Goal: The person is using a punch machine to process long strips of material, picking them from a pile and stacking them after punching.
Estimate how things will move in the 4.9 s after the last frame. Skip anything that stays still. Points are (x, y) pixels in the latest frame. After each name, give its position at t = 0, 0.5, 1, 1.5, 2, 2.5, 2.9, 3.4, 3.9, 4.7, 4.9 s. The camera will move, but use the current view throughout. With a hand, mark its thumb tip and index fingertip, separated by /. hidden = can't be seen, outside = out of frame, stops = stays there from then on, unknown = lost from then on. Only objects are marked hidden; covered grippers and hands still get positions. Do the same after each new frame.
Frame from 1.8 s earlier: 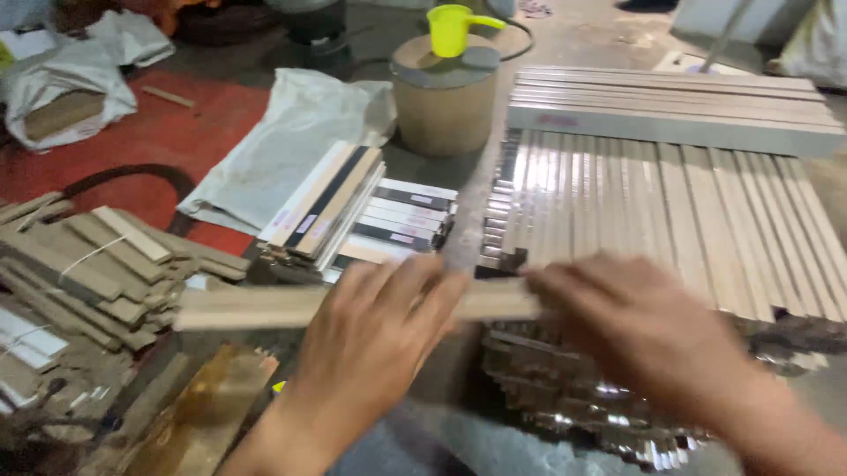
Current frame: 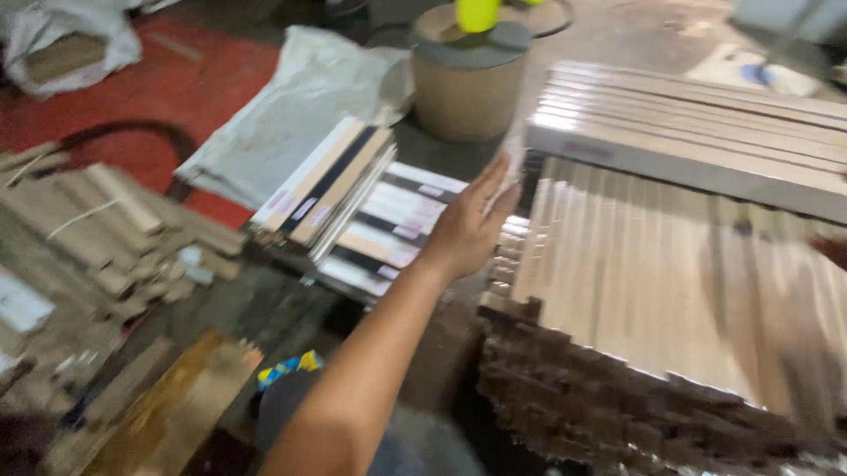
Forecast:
bunch of tan and black strips with pink label: (341, 185) (341, 185) (341, 185) (340, 182) (341, 180) (288, 270) (246, 362) (151, 473) outside outside (93, 472)
left hand: (513, 194)/(507, 162) (320, 300)/(321, 287) (313, 324)/(313, 314) (306, 321)/(310, 311) (300, 331)/(307, 318) (239, 386)/(253, 365) outside outside outside outside outside

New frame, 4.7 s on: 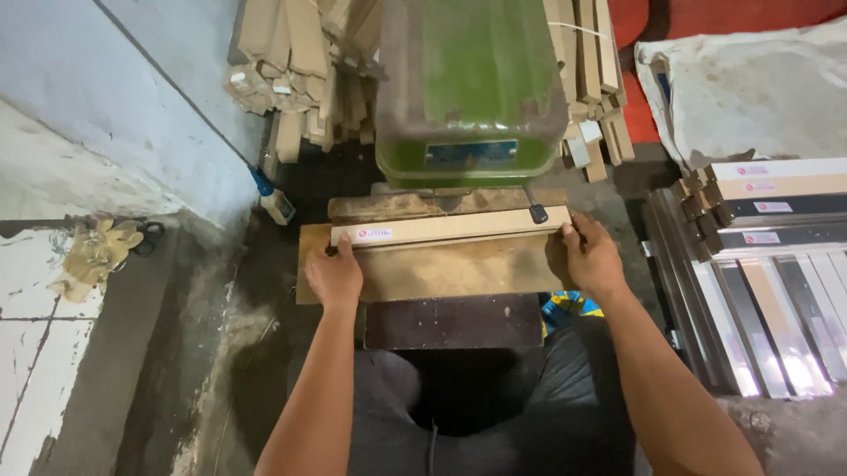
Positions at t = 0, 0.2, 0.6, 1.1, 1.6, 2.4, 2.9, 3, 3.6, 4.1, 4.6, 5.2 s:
machine lever with black knob: (537, 213) (537, 213) (537, 213) (537, 213) (537, 213) (537, 213) (537, 213) (537, 213) (526, 210) (515, 207) (556, 190) (556, 189)
left hand: (341, 238)/(334, 245) (346, 234)/(334, 237) (340, 225)/(338, 227) (339, 226)/(335, 225) (339, 227)/(333, 226) (347, 231)/(326, 222) (432, 238)/(431, 223) (433, 238)/(432, 224) (431, 235)/(430, 222) (416, 238)/(430, 221) (429, 235)/(430, 220) (429, 235)/(432, 223)
right hand: (564, 227)/(570, 219) (566, 222)/(570, 216) (570, 222)/(572, 219) (574, 225)/(573, 219) (574, 222)/(572, 222) (574, 222)/(574, 222) (572, 207)/(564, 215) (554, 208)/(541, 217) (518, 137)/(511, 137) (569, 107)/(564, 87) (566, 207)/(558, 189) (563, 198)/(560, 186)

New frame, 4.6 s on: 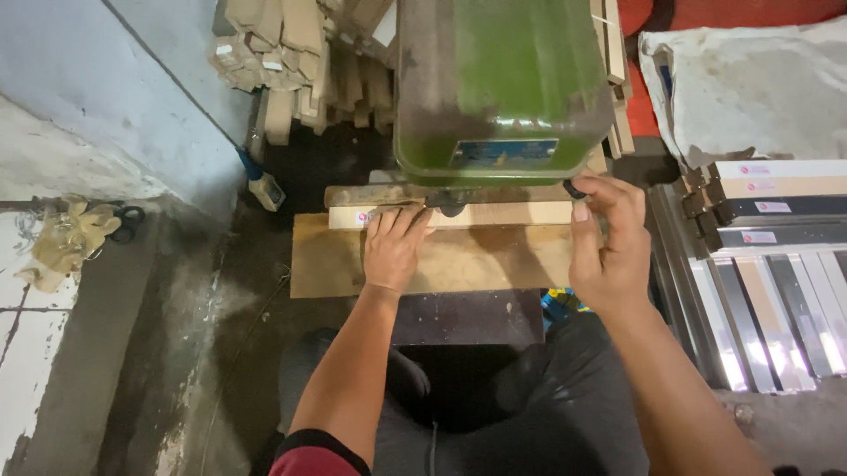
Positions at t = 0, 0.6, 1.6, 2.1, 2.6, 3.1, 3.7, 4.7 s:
bunch of tan and black strips with pink label: (453, 216) (452, 215) (452, 214) (452, 215) (452, 215) (505, 216) (503, 214) (514, 211)
machine lever with black knob: (574, 189) (574, 188) (602, 112) (551, 210) stops
left hand: (429, 229)/(429, 212) (428, 229)/(432, 216) (408, 232)/(432, 213) (428, 231)/(426, 207) (337, 220)/(331, 226) (381, 223)/(384, 220) (385, 221)/(383, 217) (432, 231)/(430, 210)
right hand: (584, 207)/(576, 187) (580, 197)/(577, 184) (598, 81)/(584, 95) (583, 204)/(559, 210) (579, 221)/(576, 221) (629, 222)/(624, 222) (622, 220)/(618, 217) (569, 212)/(557, 222)

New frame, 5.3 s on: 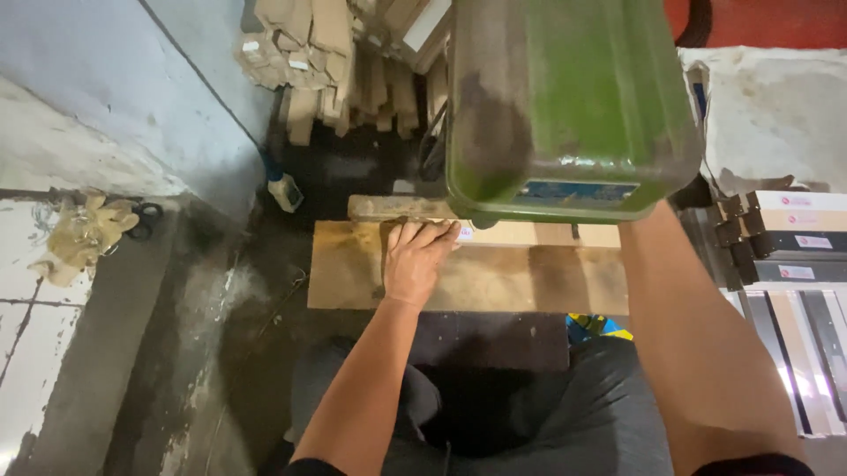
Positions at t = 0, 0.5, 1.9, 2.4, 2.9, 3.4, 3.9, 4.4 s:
bunch of tan and black strips with pink label: (549, 234) (546, 238) (546, 237) (548, 237) (540, 238) (551, 244) (586, 239) (588, 239)
machine lever with black knob: (582, 242) (577, 247) (678, 195) (616, 224) (581, 238) stops
left hand: (455, 248)/(457, 233) (441, 248)/(460, 229) (451, 245)/(461, 234) (436, 246)/(462, 230) (443, 246)/(442, 227) (423, 242)/(424, 243) (458, 238)/(460, 238) (457, 242)/(461, 243)
right hand: (572, 170)/(565, 175) (664, 148)/(660, 111) (671, 196)/(674, 174) (666, 94)/(651, 94) (644, 239)/(636, 236) (681, 250)/(675, 253) (709, 252)/(703, 252) (698, 245)/(718, 232)

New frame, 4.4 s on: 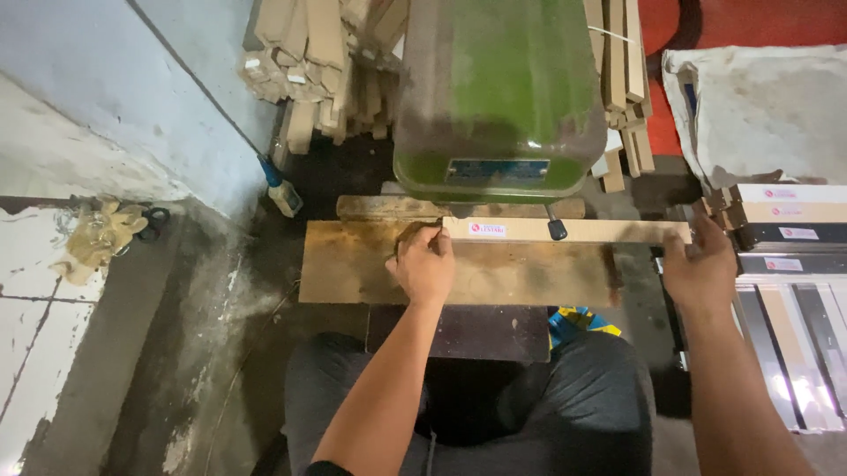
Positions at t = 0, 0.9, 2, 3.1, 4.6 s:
machine lever with black knob: (557, 229) hidden (576, 208) (540, 230) (559, 229)
right hand: (671, 232)/(694, 220) (557, 135)/(543, 137) (579, 234)/(581, 204) (610, 105)/(603, 108) (678, 247)/(681, 239)

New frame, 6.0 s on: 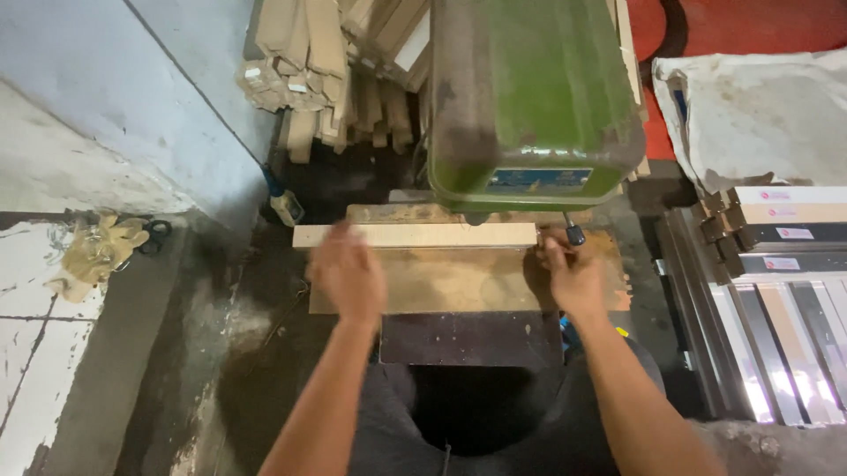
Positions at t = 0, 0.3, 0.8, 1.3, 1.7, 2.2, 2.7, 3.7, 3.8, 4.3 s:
machine lever with black knob: (576, 234) (576, 234) (576, 234) (580, 234) (629, 195) (603, 213) (601, 213) (620, 160) (604, 187) (565, 230)
left hand: (359, 239)/(352, 236) (456, 251)/(452, 229) (455, 245)/(452, 230) (447, 246)/(452, 231) (449, 245)/(452, 232) (454, 244)/(451, 233) (456, 246)/(452, 235) (449, 249)/(452, 234) (454, 248)/(451, 235) (386, 241)/(375, 230)
right hand: (548, 244)/(544, 240) (600, 232)/(578, 247) (552, 177)/(535, 201) (624, 82)/(606, 84) (619, 213)/(620, 184) (604, 238)/(606, 216) (605, 227)/(605, 212) (599, 113)/(598, 134) (576, 157)/(578, 159) (553, 248)/(547, 245)

